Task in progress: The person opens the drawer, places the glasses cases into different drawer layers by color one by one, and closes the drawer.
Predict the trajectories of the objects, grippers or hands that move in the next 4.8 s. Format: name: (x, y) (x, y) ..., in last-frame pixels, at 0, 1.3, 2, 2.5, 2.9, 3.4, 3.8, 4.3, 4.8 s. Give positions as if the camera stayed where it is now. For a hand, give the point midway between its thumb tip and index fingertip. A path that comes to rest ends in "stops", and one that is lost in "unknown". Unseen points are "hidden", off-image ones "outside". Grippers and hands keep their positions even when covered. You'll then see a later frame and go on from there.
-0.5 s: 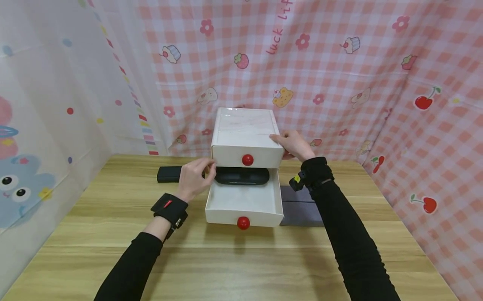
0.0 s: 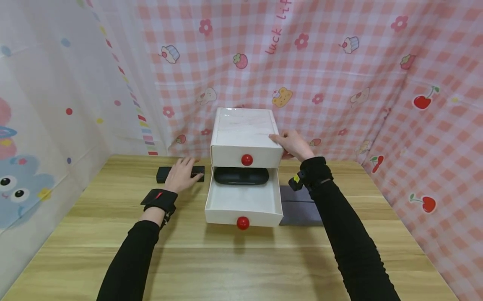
black rectangular glasses case: (181, 174) (185, 181) (178, 180) (179, 176) (194, 176) (228, 183) (245, 187) (246, 194) (244, 197)
left hand: (201, 166) (193, 179) (187, 180) (190, 176) (205, 176) (235, 184) (250, 187) (252, 194) (249, 196)

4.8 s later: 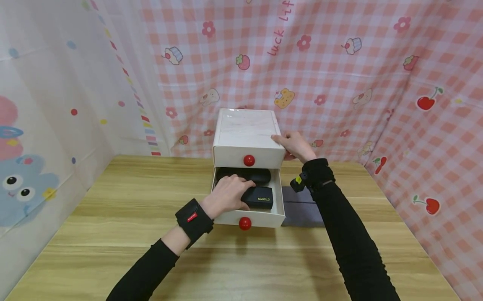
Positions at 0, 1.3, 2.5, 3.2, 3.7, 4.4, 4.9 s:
white drawer with red knob: (246, 215) (246, 214) (247, 187) (247, 178) stops
left hand: (251, 196) (251, 227) (251, 193) (250, 182) (250, 181) (235, 151) (226, 145)

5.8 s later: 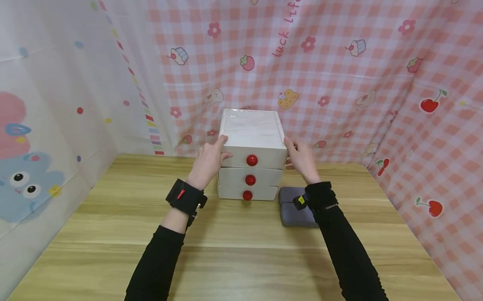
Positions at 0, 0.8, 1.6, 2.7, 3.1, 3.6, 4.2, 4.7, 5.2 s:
white drawer with red knob: (248, 192) (248, 192) (248, 193) (247, 205) (247, 216) stops
right hand: (282, 143) (246, 196) (244, 194) (242, 209) (243, 219) (250, 222) (295, 207) (301, 216) (305, 219)

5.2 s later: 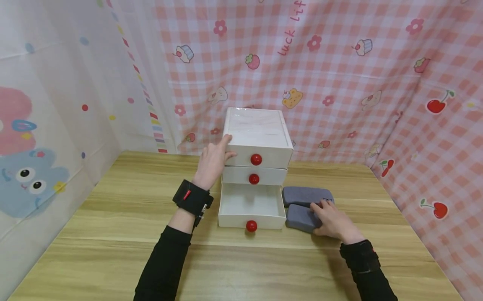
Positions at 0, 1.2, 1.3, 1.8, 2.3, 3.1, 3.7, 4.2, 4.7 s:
grey glasses case: (313, 221) (283, 206) (275, 205) (254, 205) (248, 202) (248, 193) (243, 191) stops
right hand: (308, 219) (278, 204) (272, 203) (253, 201) (247, 199) (251, 190) (276, 191) (298, 194) (300, 197)

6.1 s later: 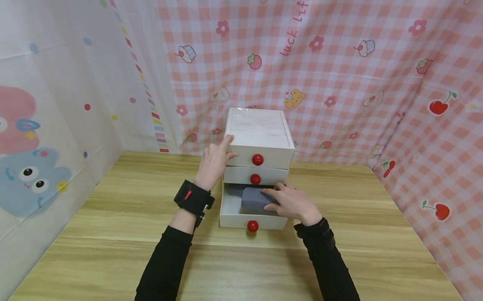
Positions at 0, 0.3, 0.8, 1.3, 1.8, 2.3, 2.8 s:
grey glasses case: (266, 201) (257, 203) (252, 203) stops
right hand: (261, 198) (249, 200) (242, 203) (245, 202) (245, 209) (250, 222) (250, 218)

